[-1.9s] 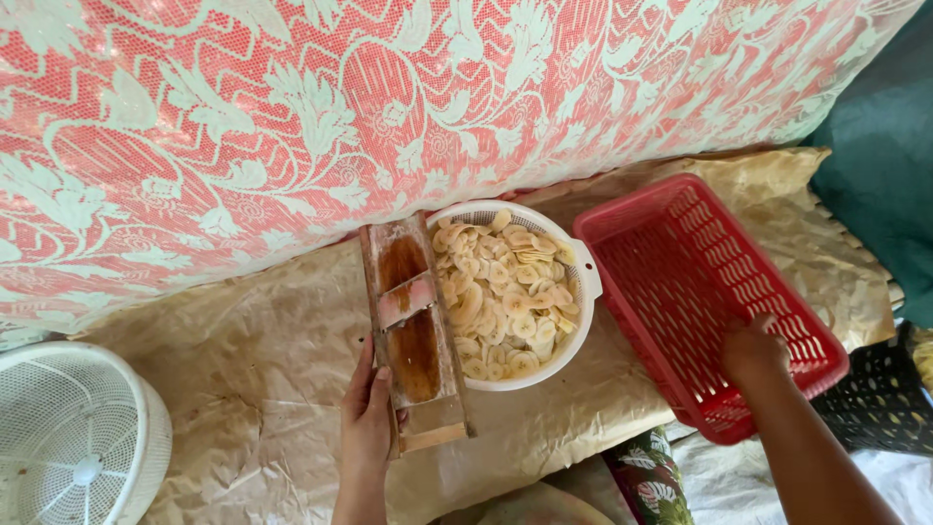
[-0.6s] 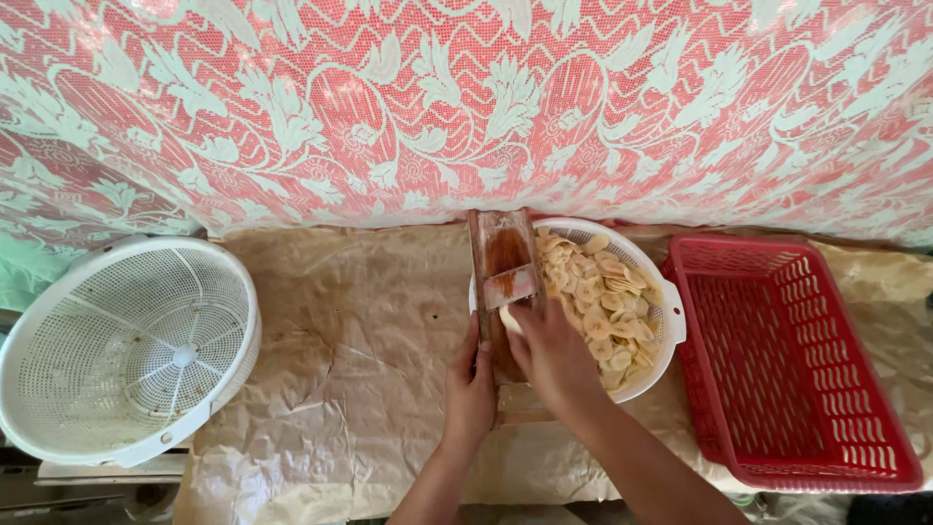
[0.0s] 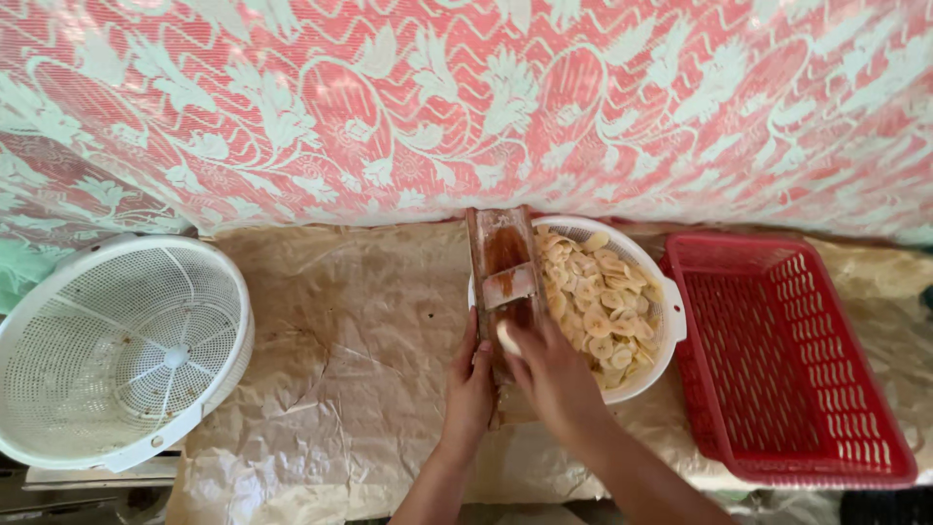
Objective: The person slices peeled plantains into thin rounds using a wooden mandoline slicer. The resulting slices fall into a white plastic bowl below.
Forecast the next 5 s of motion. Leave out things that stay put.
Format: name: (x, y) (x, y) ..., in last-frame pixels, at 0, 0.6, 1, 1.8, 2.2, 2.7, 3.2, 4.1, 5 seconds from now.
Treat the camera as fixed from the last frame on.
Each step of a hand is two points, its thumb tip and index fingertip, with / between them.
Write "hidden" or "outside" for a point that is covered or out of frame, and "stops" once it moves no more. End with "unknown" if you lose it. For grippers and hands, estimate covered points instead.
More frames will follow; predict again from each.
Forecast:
peeled plantain: (507, 335) (513, 358) (517, 334) (507, 243) (521, 361) (516, 321) (508, 285) (525, 296) (515, 298)
right hand: (515, 362)/(512, 329) (519, 383)/(520, 349) (524, 360)/(522, 325) (506, 258)/(509, 233) (528, 388)/(519, 351) (528, 344)/(522, 312) (513, 302)/(510, 270) (536, 326)/(525, 292) (534, 320)/(521, 288)

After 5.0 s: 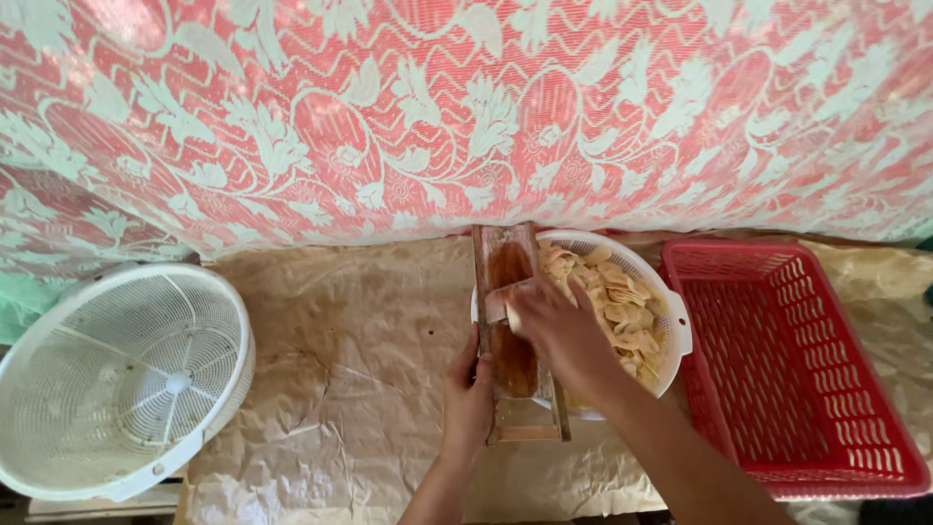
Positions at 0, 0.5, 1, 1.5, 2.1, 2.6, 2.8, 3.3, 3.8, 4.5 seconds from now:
peeled plantain: (512, 311) (506, 267) (516, 280) (505, 311) (511, 310) (515, 324) (517, 330) (521, 347) (512, 314) (502, 333)
right hand: (532, 332)/(517, 301) (514, 275)/(503, 251) (523, 288)/(510, 264) (523, 324)/(504, 297) (525, 326)/(509, 300) (519, 370)/(499, 342) (510, 311)/(493, 287) (524, 365)/(518, 337) (517, 327)/(513, 305) (509, 341)/(505, 318)

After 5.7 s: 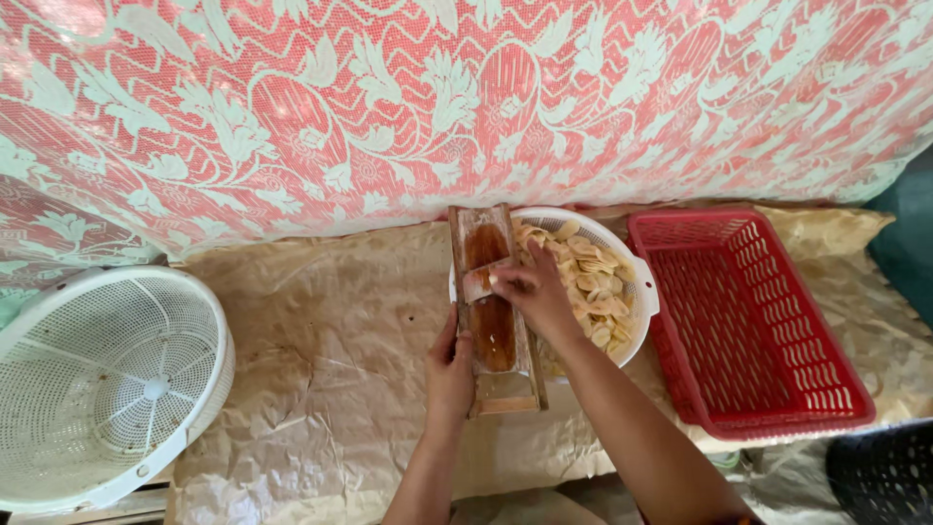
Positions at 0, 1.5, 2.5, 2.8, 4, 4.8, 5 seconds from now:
wooden mandoline slicer: (491, 309) (492, 316) (331, 403) (329, 393) stops
red rectangular plastic basket: (741, 321) (741, 321) (741, 321) (736, 328) outside outside outside
left hand: (466, 333)/(457, 304) (469, 336)/(458, 308) (298, 438)/(293, 410) (304, 429)/(290, 411) outside outside outside
right hand: (495, 291)/(498, 275) (491, 307)/(496, 295) (658, 341)/(671, 315) (669, 414)/(696, 370) outside outside outside

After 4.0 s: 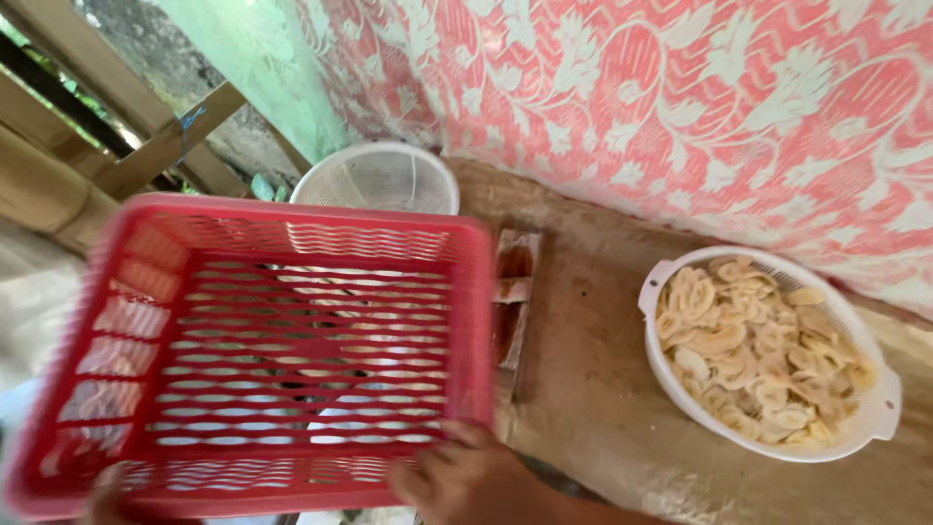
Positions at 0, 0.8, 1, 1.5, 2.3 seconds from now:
red rectangular plastic basket: (277, 357) (178, 448) (163, 438) (172, 431) (185, 421)
empty white plastic colander: (376, 193) (376, 193) (376, 193) (376, 193) (207, 184)
left hand: (239, 423)/(105, 399) (308, 404)/(240, 384) (321, 412)/(263, 388) (393, 413)/(355, 378) (370, 436)/(351, 396)
right hand: (424, 495)/(409, 472) (340, 508)/(329, 500) (320, 507)/(294, 505) unknown

